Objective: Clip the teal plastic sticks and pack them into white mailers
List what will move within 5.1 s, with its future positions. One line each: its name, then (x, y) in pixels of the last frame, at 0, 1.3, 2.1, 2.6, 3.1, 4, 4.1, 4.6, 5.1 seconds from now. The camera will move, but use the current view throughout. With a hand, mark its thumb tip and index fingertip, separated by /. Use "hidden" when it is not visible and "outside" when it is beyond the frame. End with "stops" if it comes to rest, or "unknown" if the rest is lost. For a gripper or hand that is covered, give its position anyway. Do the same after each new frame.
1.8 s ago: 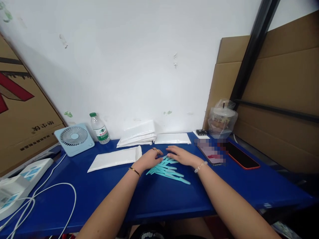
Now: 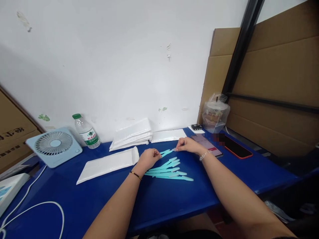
bunch of teal plastic sticks: (167, 171) (167, 171) (167, 171) (167, 171) (167, 171) (165, 161) (165, 161) (165, 160) (164, 169)
left hand: (162, 156)/(160, 159) (163, 159)/(164, 151) (163, 157)/(162, 155) (165, 156)/(165, 159) (162, 157)/(160, 159) (163, 158)/(163, 161) (163, 156)/(163, 158) (162, 160)/(163, 155) (167, 161)/(165, 160)
right hand: (175, 151)/(176, 151) (177, 155)/(177, 153) (178, 154)/(179, 152) (174, 159)/(177, 157) (179, 154)/(181, 153) (178, 155)/(179, 155) (179, 154)/(180, 154) (180, 152)/(182, 151) (179, 170)/(178, 169)

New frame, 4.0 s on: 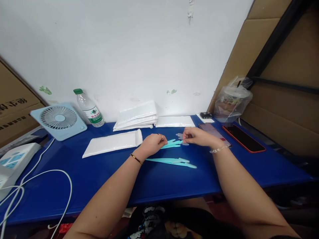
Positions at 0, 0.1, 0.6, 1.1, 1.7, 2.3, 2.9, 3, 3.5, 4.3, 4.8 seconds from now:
bunch of teal plastic sticks: (170, 146) (170, 146) (170, 145) (169, 154) (167, 147) (165, 149) (169, 150) (170, 149) (165, 151) stops
left hand: (167, 142)/(166, 146) (168, 141)/(167, 143) (166, 145)/(166, 140) (171, 146)/(169, 145) (164, 145)/(163, 146) (166, 137)/(166, 141) (170, 151)/(168, 139) (171, 156)/(170, 141) (174, 148)/(173, 151) (163, 135)/(163, 137) (165, 137)/(164, 140)
right hand: (183, 142)/(184, 142) (184, 140)/(185, 141) (186, 139)/(187, 138) (182, 156)/(181, 155) (183, 139)/(184, 140) (176, 148)/(178, 148) (183, 139)/(183, 139) (183, 150)/(183, 147) (180, 151)/(180, 150) (181, 128)/(182, 129) (177, 130)/(177, 132)

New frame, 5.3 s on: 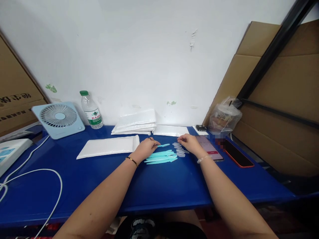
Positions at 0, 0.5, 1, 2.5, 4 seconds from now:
left hand: (157, 146)/(160, 145) (161, 154)/(159, 155) (161, 147)/(159, 148) (157, 148)/(157, 145) (156, 146)/(158, 141)
right hand: (179, 141)/(178, 141) (179, 140)/(180, 141) (179, 136)/(179, 138) (179, 147)/(180, 147) (180, 146)/(179, 146)

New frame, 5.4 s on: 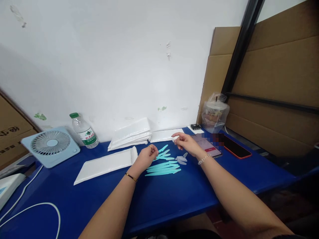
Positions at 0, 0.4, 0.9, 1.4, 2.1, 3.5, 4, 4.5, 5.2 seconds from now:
left hand: (157, 152)/(158, 154) (158, 152)/(158, 154) (159, 153)/(159, 154) (163, 157)/(161, 154) (163, 156)/(161, 159) (163, 164)/(161, 166) (159, 159)/(158, 160) (161, 158)/(159, 158) (166, 169)/(162, 171)
right hand: (174, 141)/(172, 138) (172, 141)/(173, 143) (170, 146)/(171, 147) (181, 159)/(180, 158) (177, 143)/(177, 143) (177, 153)/(178, 153) (177, 156)/(177, 156) (176, 156)/(175, 155) (182, 155)/(180, 154)

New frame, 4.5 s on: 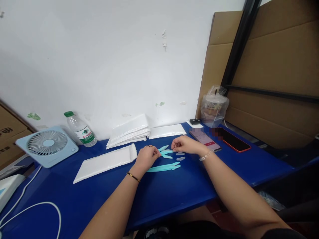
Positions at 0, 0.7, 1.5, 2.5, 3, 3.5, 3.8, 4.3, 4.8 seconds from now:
left hand: (160, 154)/(158, 155) (164, 165)/(161, 167) (158, 154)/(156, 156) (164, 172)/(163, 170) (162, 165)/(161, 164) (161, 158)/(160, 161) (160, 156)/(160, 160) (165, 163)/(165, 160) (166, 164)/(166, 165)
right hand: (174, 152)/(173, 151) (180, 151)/(179, 149) (174, 150)/(173, 148) (181, 161)/(181, 158) (178, 155)/(179, 154) (178, 155)/(178, 154) (177, 154)/(177, 153) (184, 148)/(185, 146) (178, 138)/(178, 138)

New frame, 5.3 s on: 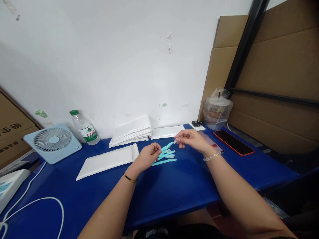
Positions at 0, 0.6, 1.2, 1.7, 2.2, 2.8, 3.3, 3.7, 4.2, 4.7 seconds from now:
white padded mailer: (108, 161) (108, 161) (108, 161) (108, 161) (108, 161) (107, 163) (143, 157) (144, 155) (154, 143) (145, 130)
bunch of teal plastic sticks: (165, 156) (163, 156) (164, 157) (168, 150) (168, 148) (179, 142) (181, 136) (173, 138) (180, 132) (139, 116)
left hand: (162, 151)/(161, 152) (164, 167)/(159, 149) (159, 162)/(159, 158) (169, 157)/(166, 157) (175, 176)/(175, 160) (124, 168)/(126, 146) (160, 158)/(161, 143) (160, 153)/(160, 139) (164, 154)/(164, 132) (152, 138)/(148, 129)
right hand: (178, 140)/(175, 139) (171, 157)/(171, 156) (170, 159)/(165, 156) (171, 142)/(166, 133) (169, 146)/(169, 152) (174, 133)/(173, 138) (181, 127)/(180, 133) (169, 134)/(164, 136) (174, 127)/(172, 130) (137, 118)/(146, 119)

